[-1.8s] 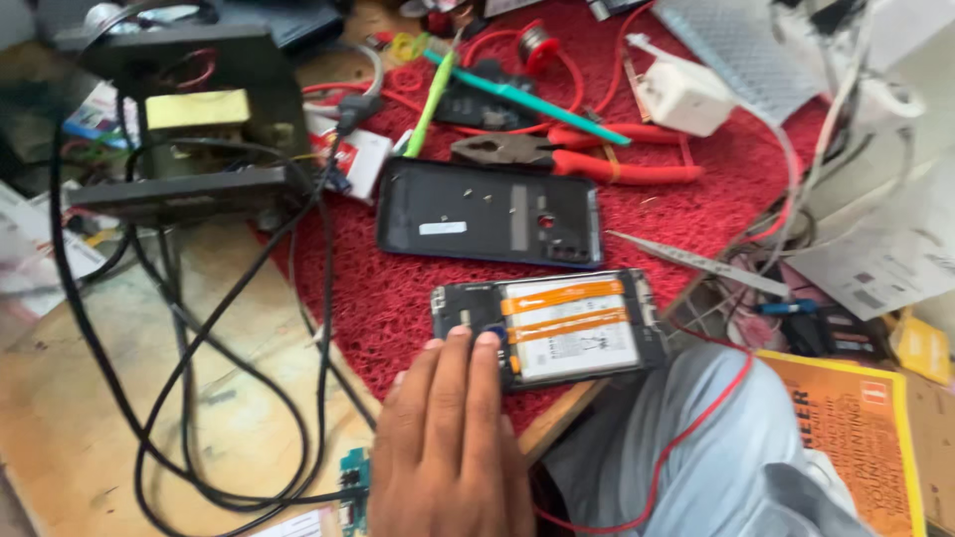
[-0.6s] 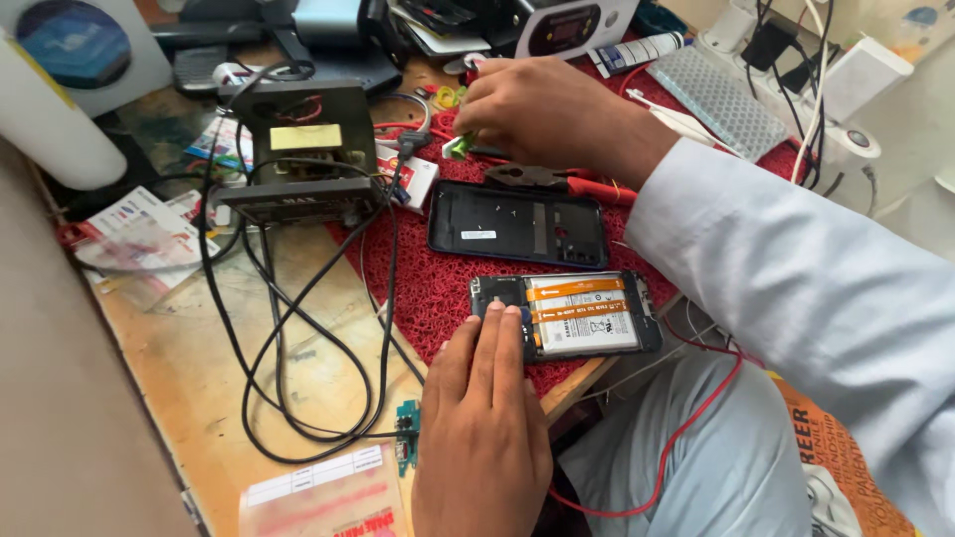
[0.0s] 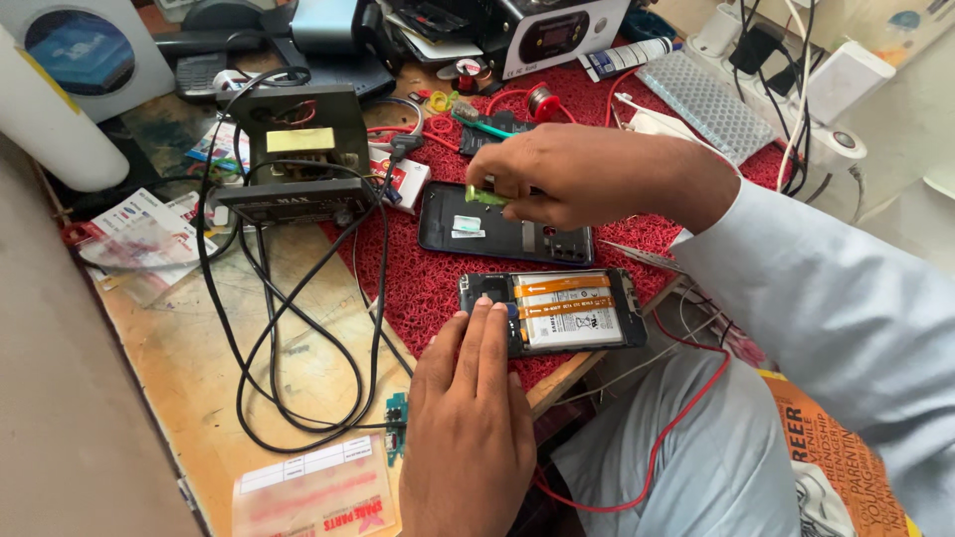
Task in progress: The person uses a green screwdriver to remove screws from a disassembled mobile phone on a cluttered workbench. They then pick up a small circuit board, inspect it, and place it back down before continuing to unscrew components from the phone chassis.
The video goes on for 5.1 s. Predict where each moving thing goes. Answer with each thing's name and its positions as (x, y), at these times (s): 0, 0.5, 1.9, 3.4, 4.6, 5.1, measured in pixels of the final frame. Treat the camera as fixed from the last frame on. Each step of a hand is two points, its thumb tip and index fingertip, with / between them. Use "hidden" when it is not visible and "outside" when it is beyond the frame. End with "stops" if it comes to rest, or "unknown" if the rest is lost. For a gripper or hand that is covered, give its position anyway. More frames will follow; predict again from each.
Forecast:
green screwdriver: (486, 195) (552, 147) (466, 207) (458, 216) hidden (509, 218)
left hand: (509, 381)/(489, 307) (511, 381)/(493, 310) (520, 381)/(499, 308) (518, 377)/(497, 305) (510, 382)/(495, 327) (504, 389)/(494, 333)
right hand: (511, 215)/(479, 187) (548, 154)/(527, 95) (489, 222)/(465, 171) (445, 242)/(459, 180) (457, 258)/(467, 201) (464, 263)/(480, 204)

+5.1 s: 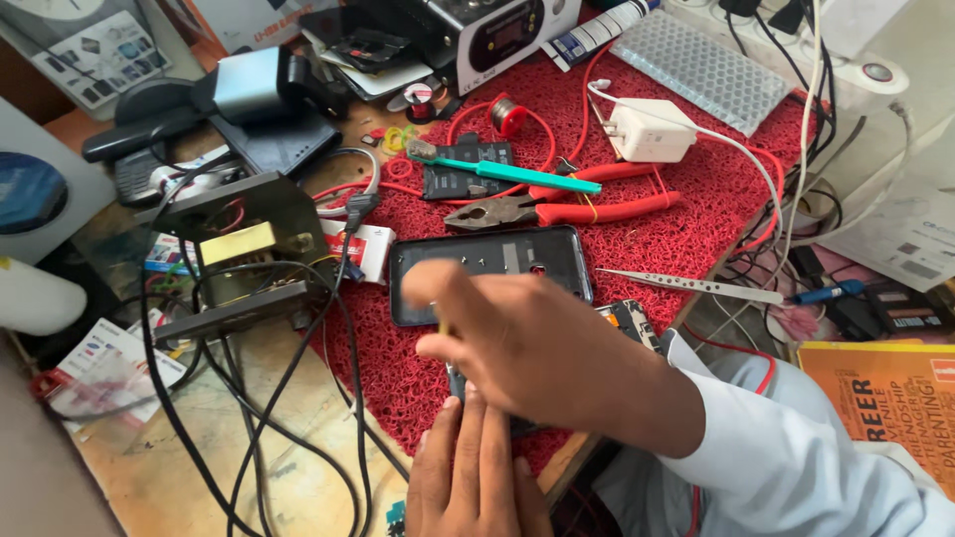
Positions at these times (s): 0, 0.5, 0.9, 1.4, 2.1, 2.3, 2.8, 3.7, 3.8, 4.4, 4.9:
green screwdriver: (445, 324) (453, 321) (450, 324) (478, 286) (521, 226) (575, 191) (556, 207) (568, 291) (579, 305) (584, 317) (585, 319)
left hand: (510, 461)/(485, 401) (511, 462)/(488, 402) (510, 461)/(486, 403) (507, 452)/(493, 412) (518, 478)/(485, 414) (523, 473)/(490, 423) (517, 466)/(505, 427) (521, 464)/(506, 414) (520, 464)/(504, 410) (513, 457)/(498, 403) (513, 456)/(496, 403)
right hand: (422, 356)/(420, 294) (432, 359)/(431, 291) (430, 361)/(428, 292) (459, 373)/(417, 329) (496, 263)/(507, 189) (555, 235)/(578, 146) (548, 245)/(558, 169) (564, 310)/(576, 235) (577, 316)/(590, 244) (586, 329)/(602, 265) (585, 329)/(604, 266)

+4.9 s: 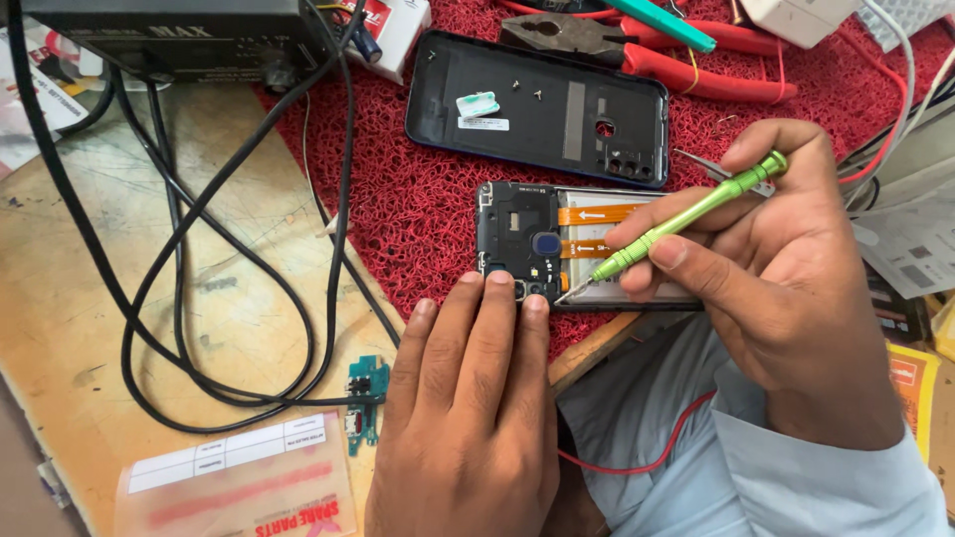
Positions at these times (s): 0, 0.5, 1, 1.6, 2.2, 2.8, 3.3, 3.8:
green screwdriver: (675, 225) (677, 225) (686, 227) (710, 284) (657, 290) (687, 289) (671, 315) (624, 338)
left hand: (532, 366)/(529, 297) (531, 367)/(527, 299) (530, 368)/(527, 301) (530, 379)/(525, 301) (532, 389)/(520, 303) (535, 397)/(532, 318) (531, 384)/(526, 315) (533, 381)/(530, 323)
right hand: (672, 238)/(734, 161) (673, 241)/(738, 170) (674, 245)/(750, 171) (659, 305)/(744, 234) (606, 325)/(694, 239) (609, 316)/(740, 235) (625, 344)/(728, 275) (612, 368)/(679, 339)

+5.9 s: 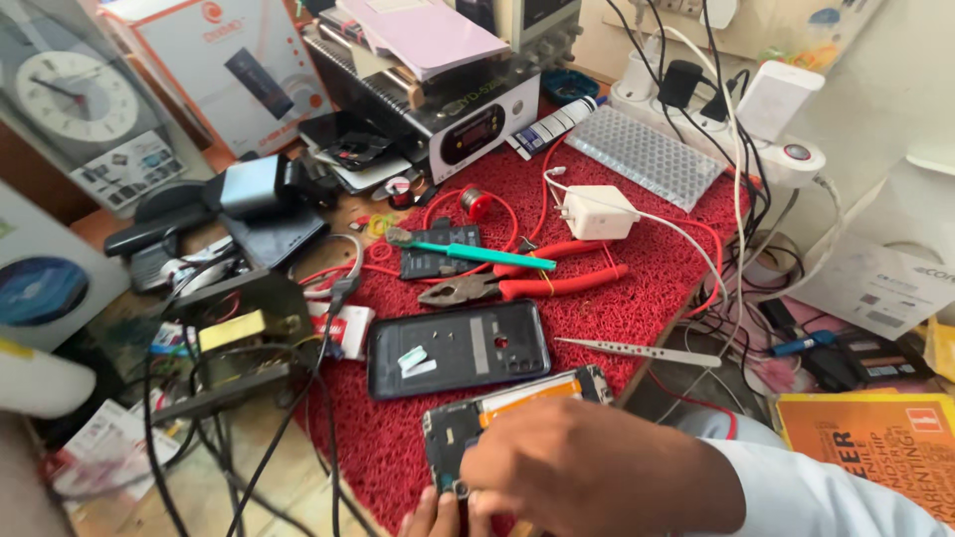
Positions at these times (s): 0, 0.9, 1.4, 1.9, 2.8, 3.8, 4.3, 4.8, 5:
green screwdriver: hidden (491, 481) (490, 474) (494, 479) (513, 125) (443, 455) (456, 462) (471, 485) (475, 490)
left hand: (478, 500)/(465, 484) (480, 513)/(467, 493) outside/(460, 511) outside/(458, 505) outside/(460, 506) outside outside outside outside
right hand: (506, 524)/(496, 493) (476, 518)/(476, 452) (480, 517)/(475, 460) (486, 508)/(488, 456) (506, 150)/(511, 108) (441, 448)/(448, 387) (452, 471)/(466, 402) (468, 506)/(484, 437) (470, 510)/(487, 444)

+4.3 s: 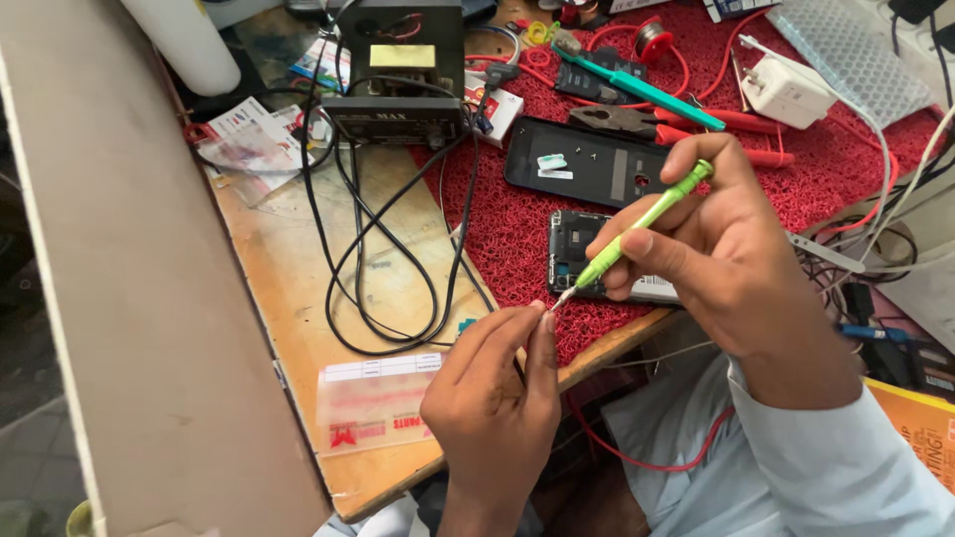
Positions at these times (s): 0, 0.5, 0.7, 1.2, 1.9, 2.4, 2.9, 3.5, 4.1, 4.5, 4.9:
green screwdriver: (634, 231) (654, 248) (658, 253) (657, 259) (710, 215) (626, 204) (617, 205) (600, 219) (598, 199) (598, 217) (595, 212)
left hand: (546, 321)/(533, 307) (551, 326)/(539, 310) (554, 329)/(542, 314) (555, 331)/(542, 314) (570, 329)/(550, 306) (577, 332)/(558, 297) (578, 331)/(559, 297) (578, 329)/(558, 295) stops
right hand: (634, 234)/(669, 179) (638, 269)/(697, 202) (639, 273)/(702, 207) (636, 285)/(699, 217) (672, 231)/(767, 167) (602, 223)/(655, 159) (594, 226)/(645, 168) (582, 242)/(615, 188) (555, 237)/(605, 164) (559, 239)/(605, 178) (560, 233)/(612, 176)

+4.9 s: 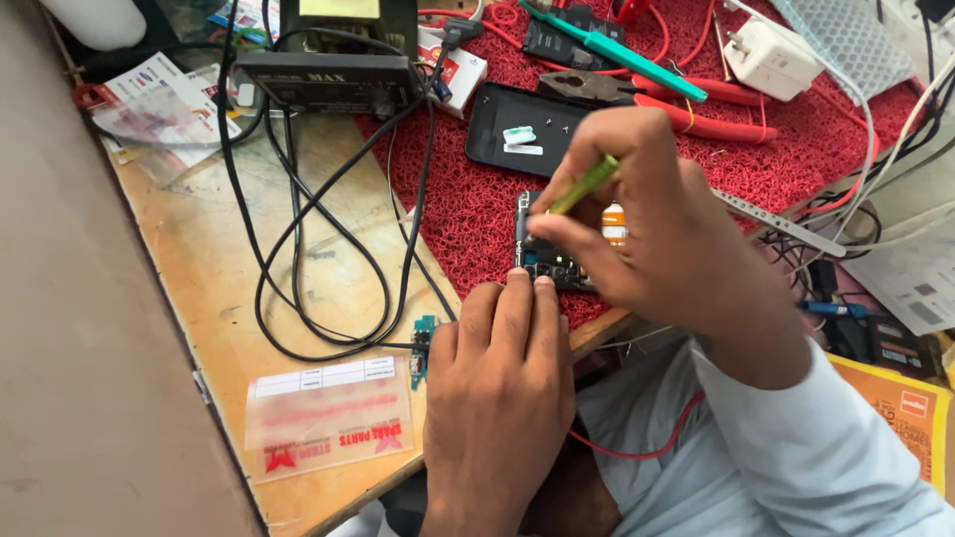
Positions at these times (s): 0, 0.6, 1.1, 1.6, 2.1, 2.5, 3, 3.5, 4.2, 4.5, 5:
green screwdriver: (575, 194) (572, 208) (572, 199) (563, 210) (552, 223) (556, 222) (561, 221) (554, 225) (560, 218) (561, 230) (623, 228)
left hand: (558, 331)/(540, 281) (561, 335)/(543, 285) (556, 332)/(536, 293) (545, 328)/(531, 304) (543, 326)/(527, 313) (545, 325)/(530, 302) (544, 339)/(529, 299) (540, 336)/(527, 299) (546, 345)/(528, 302) (550, 344)/(526, 296) (544, 356)/(530, 298)
right hand: (536, 217)/(595, 152) (531, 243)/(575, 168) (536, 237)/(580, 158) (534, 269)/(551, 208) (525, 254)/(558, 184) (537, 305)/(539, 216) (531, 256)/(564, 187) (556, 247)/(553, 192) (546, 256)/(563, 181) (540, 250)/(569, 181) (638, 235)/(634, 201)

